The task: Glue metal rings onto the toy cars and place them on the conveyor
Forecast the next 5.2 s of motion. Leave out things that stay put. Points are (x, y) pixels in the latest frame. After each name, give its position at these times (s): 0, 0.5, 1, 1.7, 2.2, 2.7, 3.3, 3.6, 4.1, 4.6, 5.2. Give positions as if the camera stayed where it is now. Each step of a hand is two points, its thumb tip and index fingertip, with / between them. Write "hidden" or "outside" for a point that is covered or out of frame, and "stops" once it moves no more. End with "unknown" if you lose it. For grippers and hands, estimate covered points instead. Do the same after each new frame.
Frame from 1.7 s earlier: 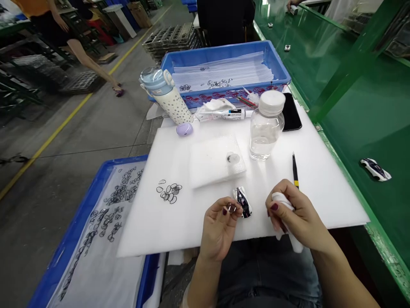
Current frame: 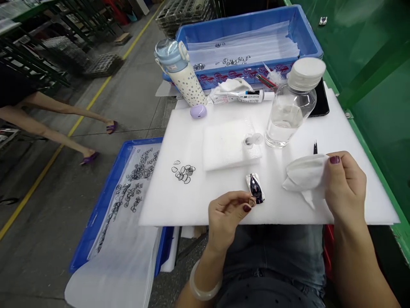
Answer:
white wiping cloth: (306, 175) (287, 183) (304, 187) (306, 188) (292, 200) (304, 162) stops
black and white toy car: (256, 188) (254, 186) (255, 188) (256, 191) (253, 190) (250, 190) (275, 178) outside outside stops
black and white toy car: outside outside outside outside outside outside outside outside outside (248, 195) (255, 196)
clear plastic glue syringe: (254, 139) (254, 139) (254, 139) (254, 139) (254, 139) (254, 139) (254, 139) (254, 139) (254, 139) (271, 166) (312, 162)
left hand: (251, 204)/(249, 197) (259, 195)/(259, 188) (253, 193)/(252, 184) (264, 203)/(261, 181) (245, 191)/(258, 180) (245, 191)/(257, 180) (227, 193)/(241, 176) (234, 194)/(242, 185) (235, 198)/(247, 192) (236, 213)/(243, 190) (257, 202)/(259, 184)
right hand: (330, 159)/(320, 169) (274, 184)/(279, 187) (263, 188)/(270, 191) (280, 194)/(276, 189) (255, 204)/(251, 198) (266, 199)/(259, 191) (280, 181)/(280, 158) outside outside (253, 169)/(246, 165) (291, 158)/(275, 156)

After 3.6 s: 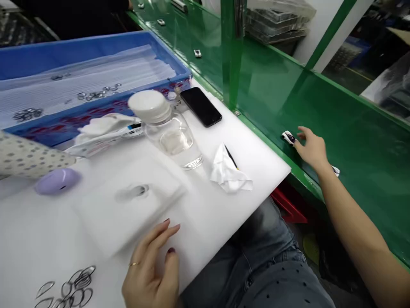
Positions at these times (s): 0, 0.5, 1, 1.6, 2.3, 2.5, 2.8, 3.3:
black and white toy car: (289, 139) (300, 147) (300, 147) (300, 147) hidden hidden hidden hidden
black and white toy car: (334, 171) (337, 170) (185, 239) (170, 254) (162, 252) (165, 250) (169, 247) (173, 243)
clear plastic glue syringe: (133, 192) (133, 192) (170, 207) (125, 233) (165, 232) (159, 237) (159, 239) (180, 225)
left hand: (170, 248)/(176, 231) (173, 253)/(186, 233) (185, 267)/(173, 240) (200, 235)/(190, 217) (196, 233)/(189, 223) (195, 234)/(190, 227) (196, 234)/(190, 224) (195, 233)/(188, 220)
right hand: (301, 143)/(303, 129) (334, 167)/(335, 154) (168, 213)/(159, 212) (126, 226)/(139, 213) (174, 226)/(206, 222) (162, 234)/(205, 223) (158, 233)/(207, 225) (206, 210)/(208, 221)

